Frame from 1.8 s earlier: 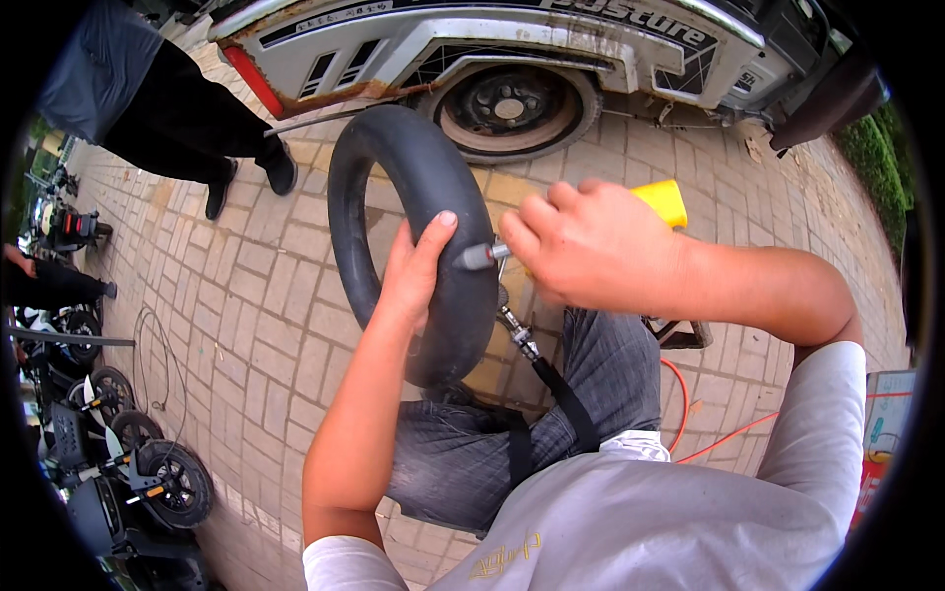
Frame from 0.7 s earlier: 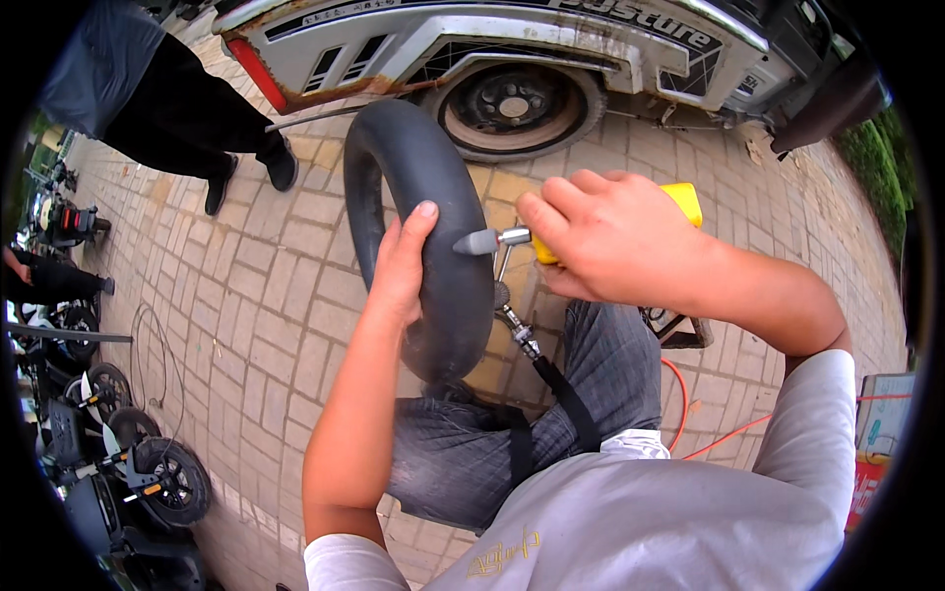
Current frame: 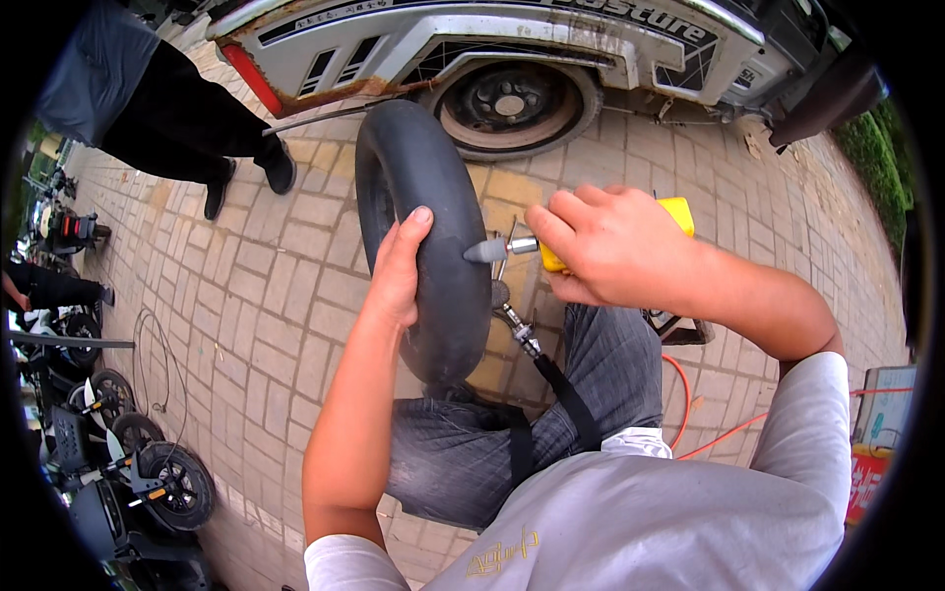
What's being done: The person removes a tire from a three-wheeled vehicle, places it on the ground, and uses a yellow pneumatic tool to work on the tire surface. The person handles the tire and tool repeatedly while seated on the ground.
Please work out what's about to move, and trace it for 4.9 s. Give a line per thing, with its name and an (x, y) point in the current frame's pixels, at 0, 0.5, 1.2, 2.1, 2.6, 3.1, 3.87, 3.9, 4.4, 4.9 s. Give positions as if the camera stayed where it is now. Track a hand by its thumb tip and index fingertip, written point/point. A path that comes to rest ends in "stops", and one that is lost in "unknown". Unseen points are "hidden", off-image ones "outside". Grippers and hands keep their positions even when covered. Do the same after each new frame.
yellow pneumatic grinder: (585, 235) (583, 236) (583, 240) (581, 231) (582, 235) (583, 244) (582, 240) (582, 239) (576, 251) (576, 252)

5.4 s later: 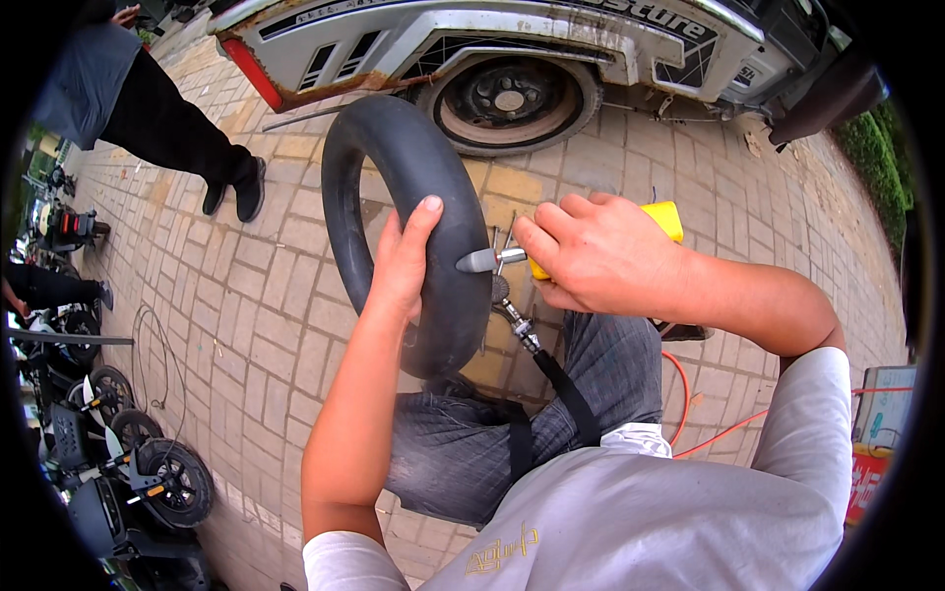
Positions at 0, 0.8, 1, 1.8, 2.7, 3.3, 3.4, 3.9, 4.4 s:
yellow pneumatic grinder: (574, 244) (572, 223) (569, 238) (561, 227) (568, 237) (562, 216) (561, 243) stops
left hand: (432, 194)/(441, 196) (439, 197)/(443, 198) (444, 198)/(444, 196) (406, 190)/(442, 198) (416, 188)/(441, 194) (410, 191)/(443, 200) (404, 192)/(441, 200) (395, 193)/(442, 202) (407, 192)/(440, 201)
right hand: (554, 265)/(554, 238) (552, 252)/(551, 224) (552, 256)/(549, 227) (544, 260)/(537, 215) (548, 250)/(545, 215) (543, 261)/(537, 222) (543, 268)/(537, 228) (539, 272)/(528, 222) (537, 260)/(535, 233)

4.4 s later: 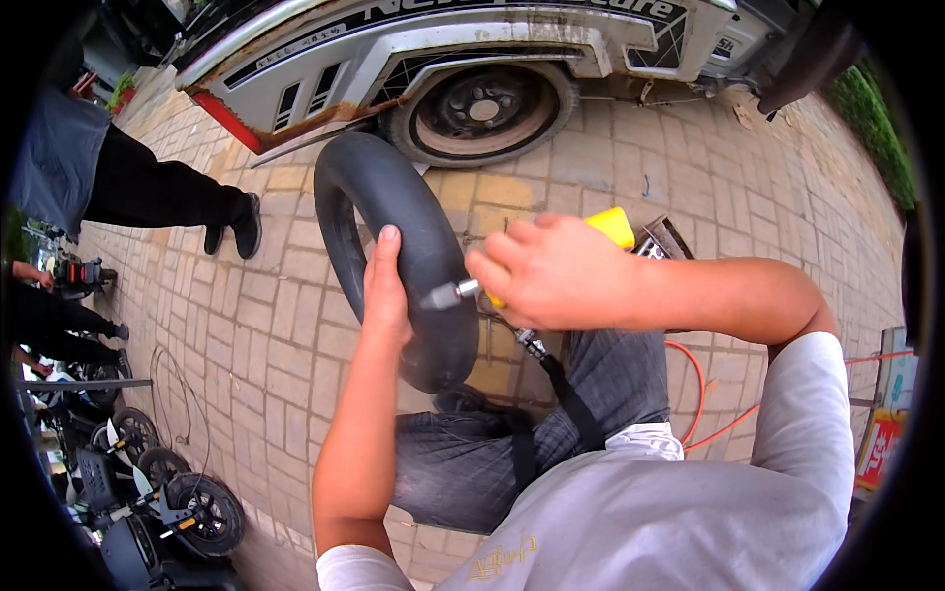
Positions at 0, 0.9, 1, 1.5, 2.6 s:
black rubber inner tube: (402, 256) (411, 271) (411, 276) (402, 271) (410, 272)
yellow pneumatic grinder: (534, 266) (679, 346) (678, 355) (647, 345) (667, 346)
left hand: (383, 226)/(419, 228) (359, 237)/(406, 231) (350, 238)/(393, 231) (354, 227)/(389, 226) (356, 224)/(396, 225)
right hand: (514, 281)/(508, 256) (666, 332)/(671, 333) (664, 336)/(665, 343) (644, 338)/(645, 345) (681, 320)/(695, 301)

